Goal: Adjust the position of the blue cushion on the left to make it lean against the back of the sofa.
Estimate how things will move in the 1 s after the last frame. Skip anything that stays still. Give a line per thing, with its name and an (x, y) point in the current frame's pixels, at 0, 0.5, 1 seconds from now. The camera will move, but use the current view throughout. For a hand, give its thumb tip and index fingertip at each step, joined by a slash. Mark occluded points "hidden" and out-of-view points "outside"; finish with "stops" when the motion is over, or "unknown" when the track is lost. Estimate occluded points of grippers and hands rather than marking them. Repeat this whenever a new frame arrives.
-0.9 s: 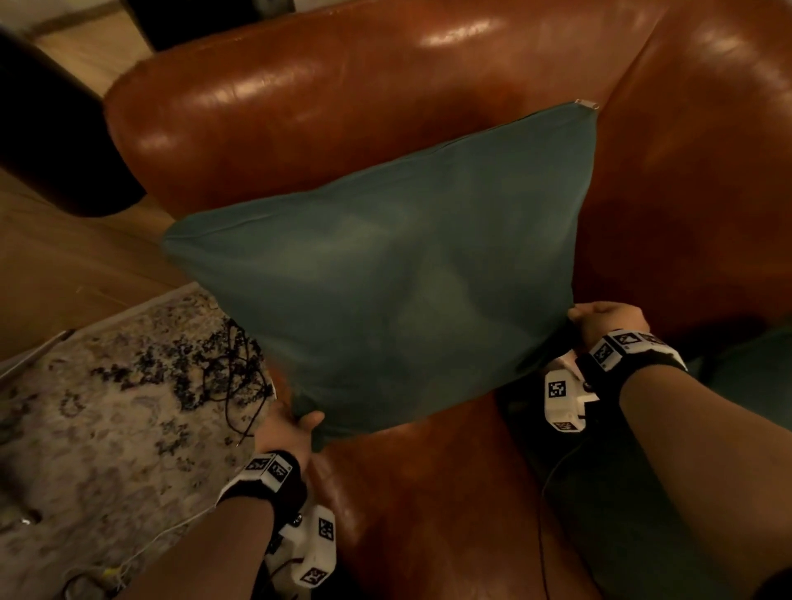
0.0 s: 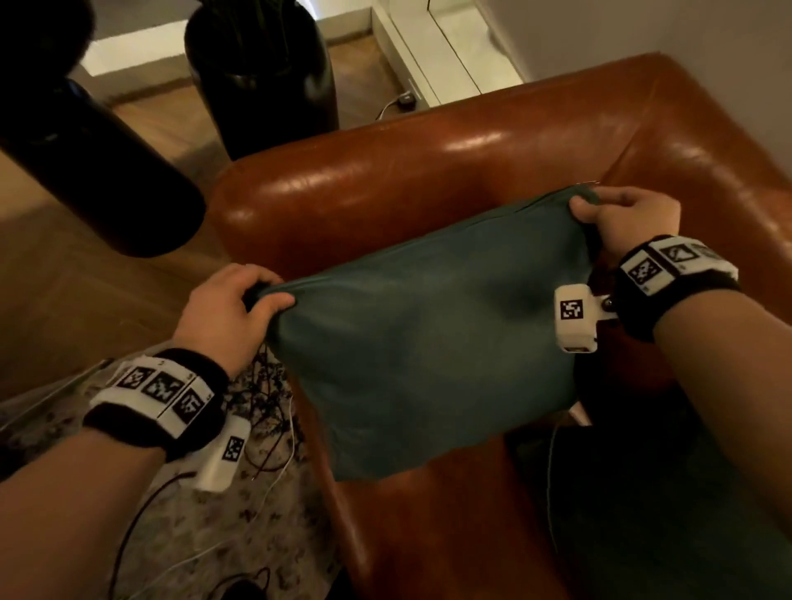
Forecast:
left hand: (286, 291)/(278, 286) (314, 291)/(301, 278) (276, 301)/(264, 303)
right hand: (567, 200)/(580, 194) (422, 246)/(413, 209) (500, 225)/(492, 210)

